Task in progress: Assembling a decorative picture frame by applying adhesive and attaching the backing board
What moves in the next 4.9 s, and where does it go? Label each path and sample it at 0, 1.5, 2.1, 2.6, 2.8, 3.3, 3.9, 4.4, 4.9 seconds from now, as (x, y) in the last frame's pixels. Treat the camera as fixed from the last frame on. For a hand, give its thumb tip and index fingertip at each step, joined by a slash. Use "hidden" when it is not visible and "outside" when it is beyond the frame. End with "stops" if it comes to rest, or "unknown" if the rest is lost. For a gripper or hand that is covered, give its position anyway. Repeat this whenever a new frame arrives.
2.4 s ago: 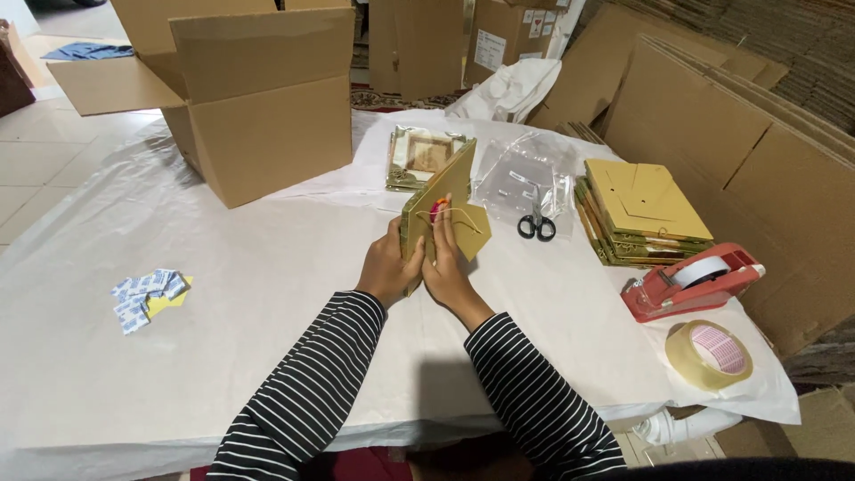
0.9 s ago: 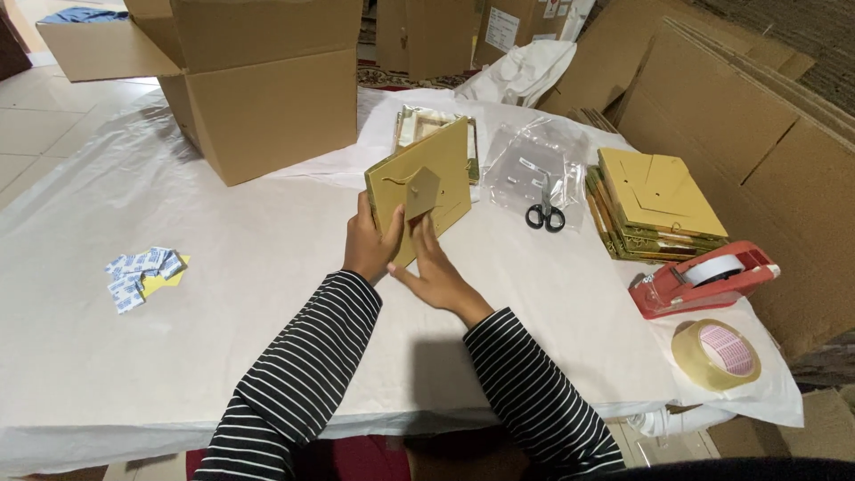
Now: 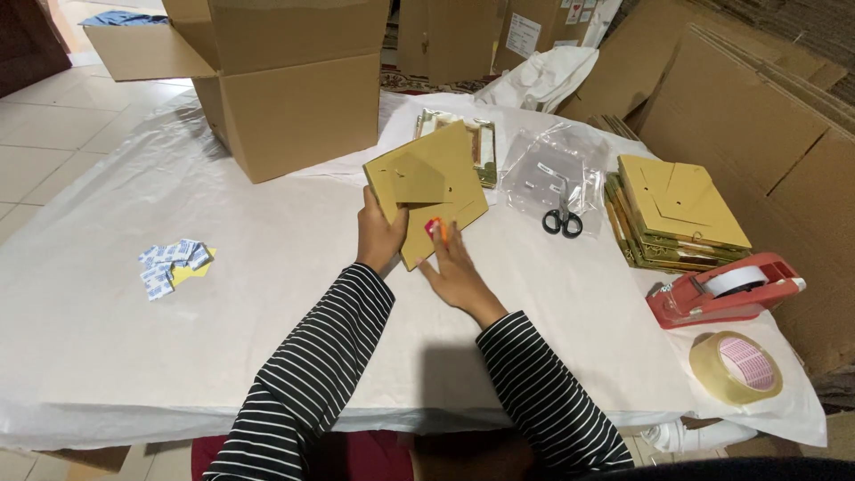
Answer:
green and white picture frame with tan backing: (426, 191) (498, 226) (492, 242) (512, 214) (511, 213) (488, 225) (476, 224) stops
small multicolored cloth: (437, 227) (545, 204) hidden hidden hidden hidden (555, 195) (531, 188) (524, 204)
left hand: (401, 205)/(386, 192) (470, 268)/(477, 244) (484, 287)/(483, 267) (470, 272)/(467, 222) (472, 280)/(472, 208) (477, 246)/(432, 181) (450, 215)/(428, 230) (443, 215)/(426, 232) (442, 215)/(427, 232)
right hand: (415, 258)/(436, 224) (559, 194)/(552, 190) (543, 205)/(545, 205) (580, 193)/(581, 191) (576, 188)/(575, 185) (558, 193)/(558, 197) (541, 185)/(551, 185) (517, 198)/(533, 176) (520, 204)/(519, 197)

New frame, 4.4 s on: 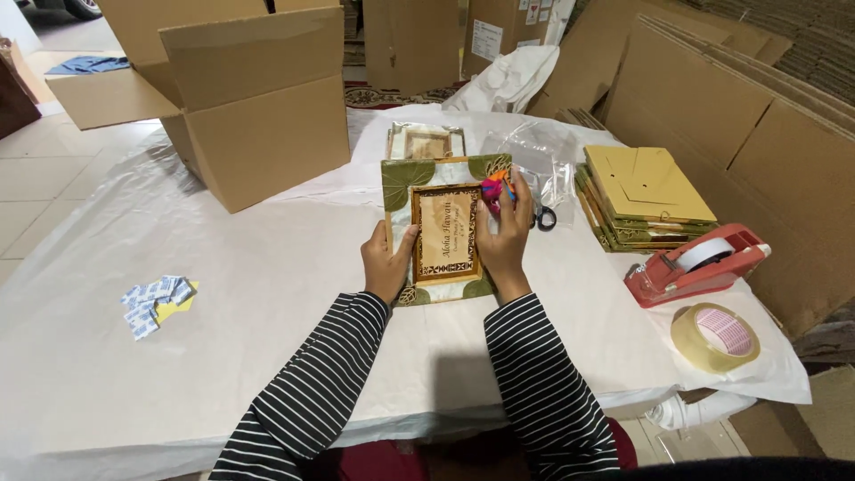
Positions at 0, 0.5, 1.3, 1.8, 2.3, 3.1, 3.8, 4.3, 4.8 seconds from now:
small multicolored cloth: (496, 188) (492, 205) (508, 203) (534, 206) (528, 204) (525, 209) (518, 211) stops
right hand: (483, 200)/(496, 177) (489, 206)/(487, 199) (510, 203)/(515, 206) (523, 200)/(530, 213) (523, 202)/(524, 210) (520, 198)/(524, 192) (517, 205)/(514, 207) stops

